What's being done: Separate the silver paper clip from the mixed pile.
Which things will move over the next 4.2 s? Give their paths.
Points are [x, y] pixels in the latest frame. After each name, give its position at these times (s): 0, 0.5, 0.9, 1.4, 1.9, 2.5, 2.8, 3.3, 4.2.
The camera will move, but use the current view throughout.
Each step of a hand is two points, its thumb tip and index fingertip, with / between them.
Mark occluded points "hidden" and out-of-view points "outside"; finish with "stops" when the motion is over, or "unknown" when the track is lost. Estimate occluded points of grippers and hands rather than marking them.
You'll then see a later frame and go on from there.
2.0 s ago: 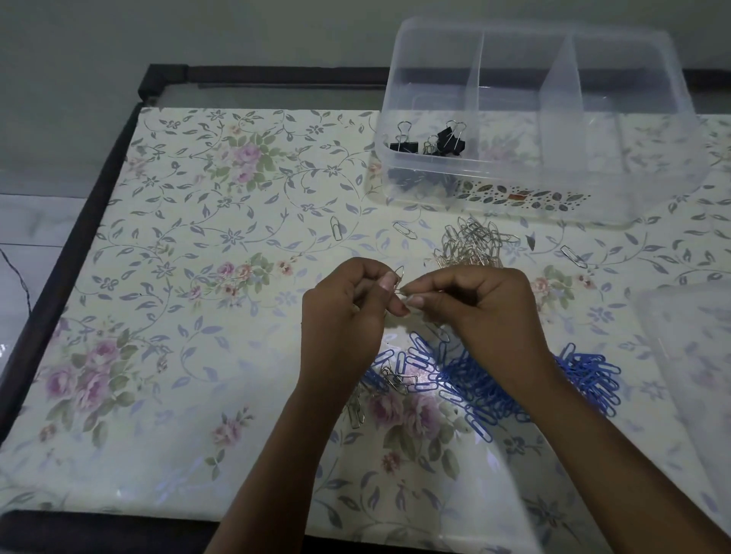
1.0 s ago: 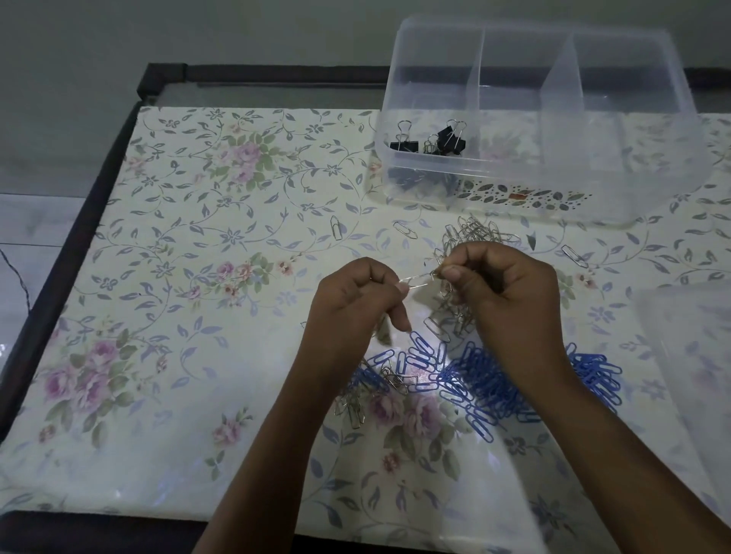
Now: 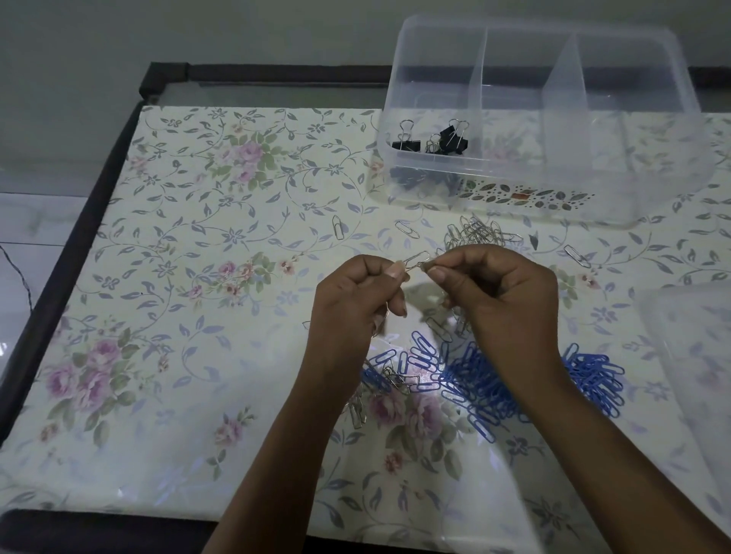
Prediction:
linked silver paper clips: [416, 263] [430, 274] [432, 297] [413, 310] [408, 301] [406, 290] [414, 291] [408, 290] [406, 284]
left hand: [393, 266]/[400, 284] [413, 286]/[410, 302] [424, 313]/[414, 325] [399, 295]/[404, 307] [390, 277]/[395, 299] [389, 277]/[390, 297] [399, 275]/[397, 301] [386, 264]/[394, 304] [381, 266]/[386, 300]
right hand: [432, 271]/[435, 265] [453, 260]/[448, 245] [444, 281]/[430, 276] [424, 310]/[413, 306] [422, 291]/[413, 290] [423, 285]/[417, 284] [440, 285]/[417, 274] [429, 287]/[406, 278] [429, 282]/[421, 277]

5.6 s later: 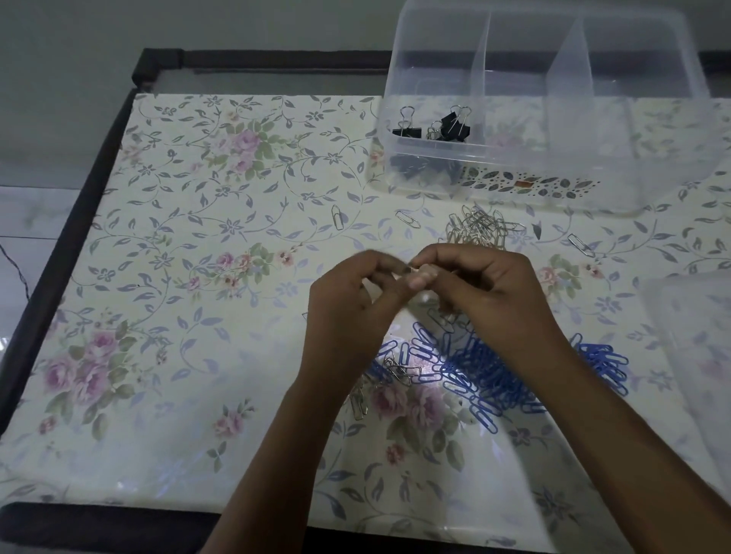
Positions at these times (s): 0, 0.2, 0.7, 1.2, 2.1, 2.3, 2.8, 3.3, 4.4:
linked silver paper clips: [411, 271] [408, 277] [396, 288] [416, 269] [413, 274] [407, 280] [405, 273] [394, 270] [402, 259]
left hand: [427, 268]/[413, 264] [432, 277]/[434, 237] [396, 247]/[405, 246] [427, 280]/[419, 263] [390, 270]/[398, 266] [382, 267]/[397, 255] [393, 255]/[407, 258] [377, 255]/[394, 241] [391, 257]/[400, 270]
right hand: [417, 269]/[411, 266] [416, 277]/[409, 272] [414, 278]/[406, 274] [425, 264]/[418, 259] [423, 276]/[420, 268] [422, 284]/[413, 277] [419, 283]/[410, 275] [412, 287]/[411, 270] [417, 274]/[416, 263]

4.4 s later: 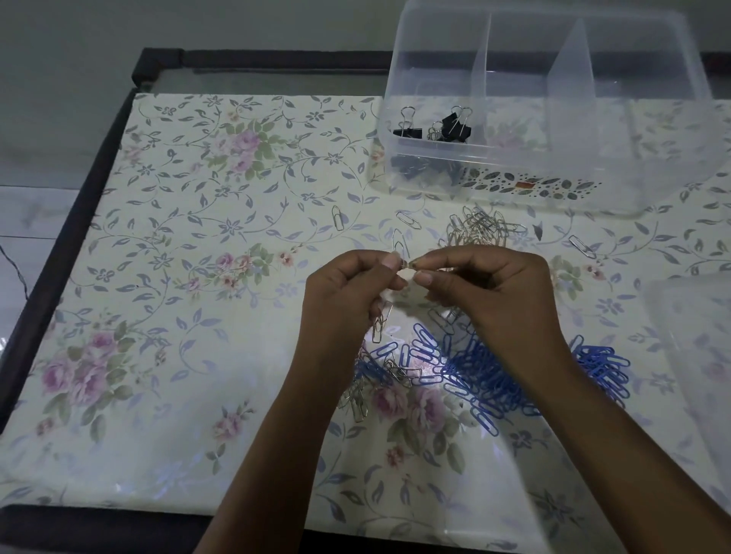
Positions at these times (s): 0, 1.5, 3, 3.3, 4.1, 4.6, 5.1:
linked silver paper clips: [403, 260] [409, 263] [418, 288] [422, 269] [471, 257] hidden hidden
left hand: [391, 258]/[401, 271] [385, 255]/[397, 282] [423, 270]/[426, 281] [392, 258]/[398, 269] [430, 281]/[434, 287] [431, 290]/[436, 252] [378, 294]/[349, 242]
right hand: [418, 275]/[417, 264] [422, 265]/[425, 259] [425, 280]/[415, 265] [442, 267]/[440, 263] [472, 257]/[475, 251] [486, 268]/[480, 251] [444, 292]/[466, 238]

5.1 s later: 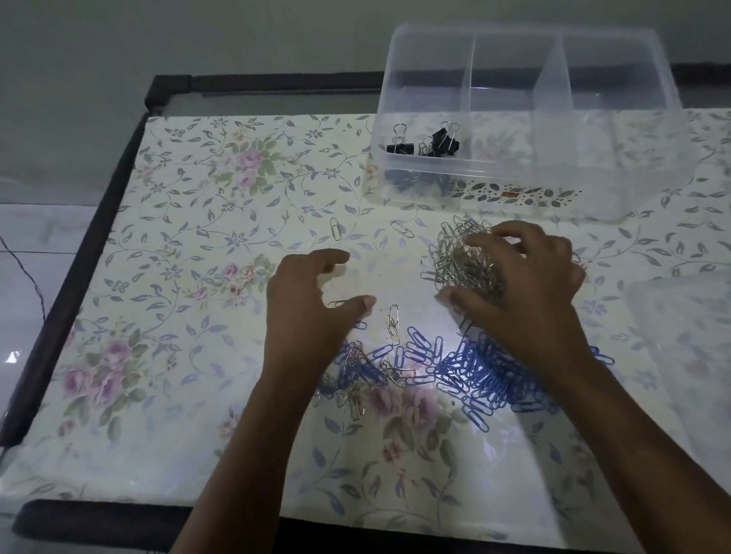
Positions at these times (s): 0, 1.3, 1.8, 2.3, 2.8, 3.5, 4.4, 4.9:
silver paper clip: [336, 230] [336, 230] [336, 230] [336, 230] [336, 230] [336, 230] [331, 224] [412, 257]
left hand: [373, 298]/[345, 250] [343, 274]/[356, 253] [346, 311]/[349, 295] [328, 287]/[322, 248] [360, 327]/[337, 261] [357, 292]/[348, 262] [331, 267]/[316, 232] [373, 314]/[363, 296]
right hand: [436, 296]/[456, 244] [407, 302]/[392, 288] [398, 325]/[379, 306] [391, 332]/[371, 307] [431, 298]/[423, 283] [426, 301]/[422, 272] [342, 265]/[334, 227] [438, 294]/[427, 263]

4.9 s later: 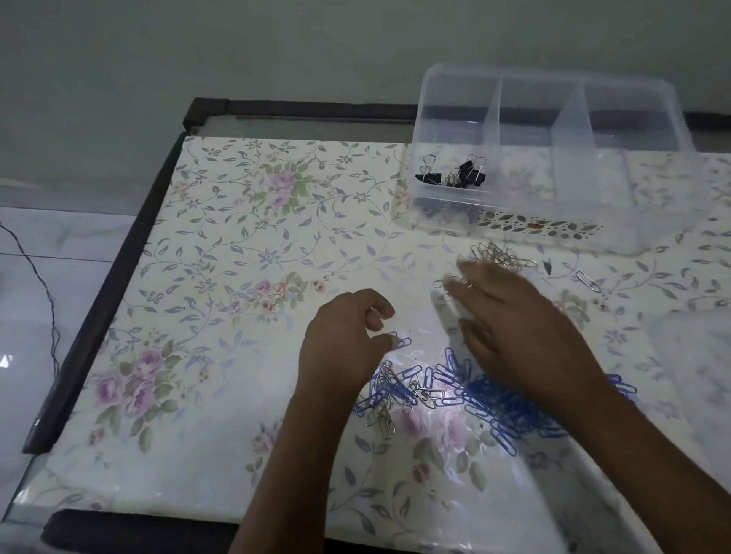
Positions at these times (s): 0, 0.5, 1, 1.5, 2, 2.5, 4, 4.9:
silver paper clip: hidden hidden hidden hidden hidden [418, 353] [403, 342] [446, 343]
blue paper clip: [399, 344] [433, 357] [433, 357] [433, 357] [433, 357] [433, 357] hidden hidden
blue paper clip: hidden hidden hidden [386, 342] [386, 342] [386, 342] [386, 342] [416, 327]
left hand: [402, 335]/[394, 318] [421, 346]/[408, 326] [400, 350]/[379, 325] [424, 381]/[401, 317] [447, 361]/[404, 297] [457, 371]/[409, 290] [384, 292]/[358, 270] [423, 335]/[401, 329]
right hand: [467, 319]/[455, 288] [465, 376]/[457, 366] [463, 388]/[433, 383] [459, 384]/[423, 373] [490, 376]/[461, 372] [481, 382]/[454, 386] [437, 355]/[414, 337] [452, 344]/[433, 318]

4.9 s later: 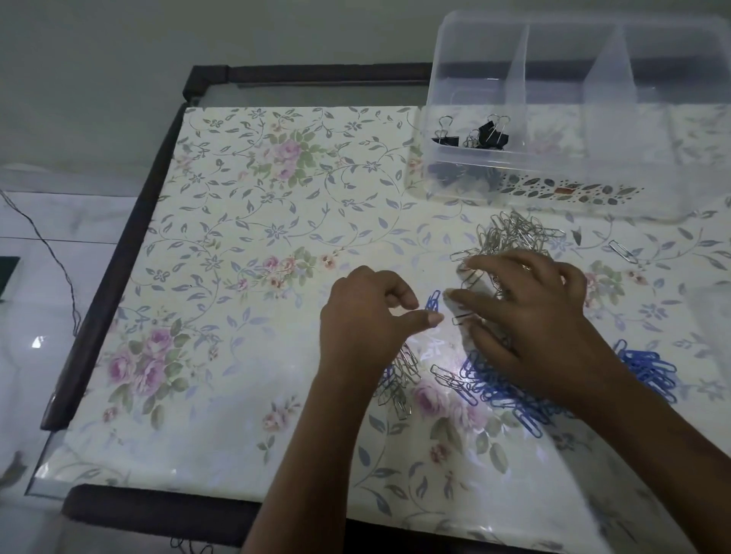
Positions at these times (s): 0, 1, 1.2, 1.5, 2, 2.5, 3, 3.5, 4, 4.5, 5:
silver paper clip: [443, 376] [442, 365] [442, 363] [442, 360] hidden hidden hidden hidden hidden hidden hidden
silver paper clip: hidden hidden hidden hidden hidden hidden [417, 349] [416, 322] [416, 322] [410, 312] hidden
blue paper clip: hidden hidden hidden hidden hidden hidden [388, 349] [398, 343] [396, 318] hidden hidden
left hand: [440, 311]/[416, 306] [417, 308]/[409, 295] [406, 291]/[403, 288] [407, 289]/[404, 288] [394, 281]/[394, 279] [380, 289]/[375, 278] [393, 341]/[356, 296] [390, 295]/[355, 288] [391, 316]/[360, 313] [372, 270]/[359, 268] [384, 276]/[390, 271]
right hand: [471, 320]/[450, 293] [432, 397]/[419, 332] [426, 366]/[435, 330] [439, 335]/[461, 303] [446, 311]/[468, 254] [409, 351]/[387, 329] [419, 330]/[417, 301] [463, 303]/[449, 280] [454, 374]/[419, 373] [437, 352]/[401, 320] [439, 371]/[392, 349]

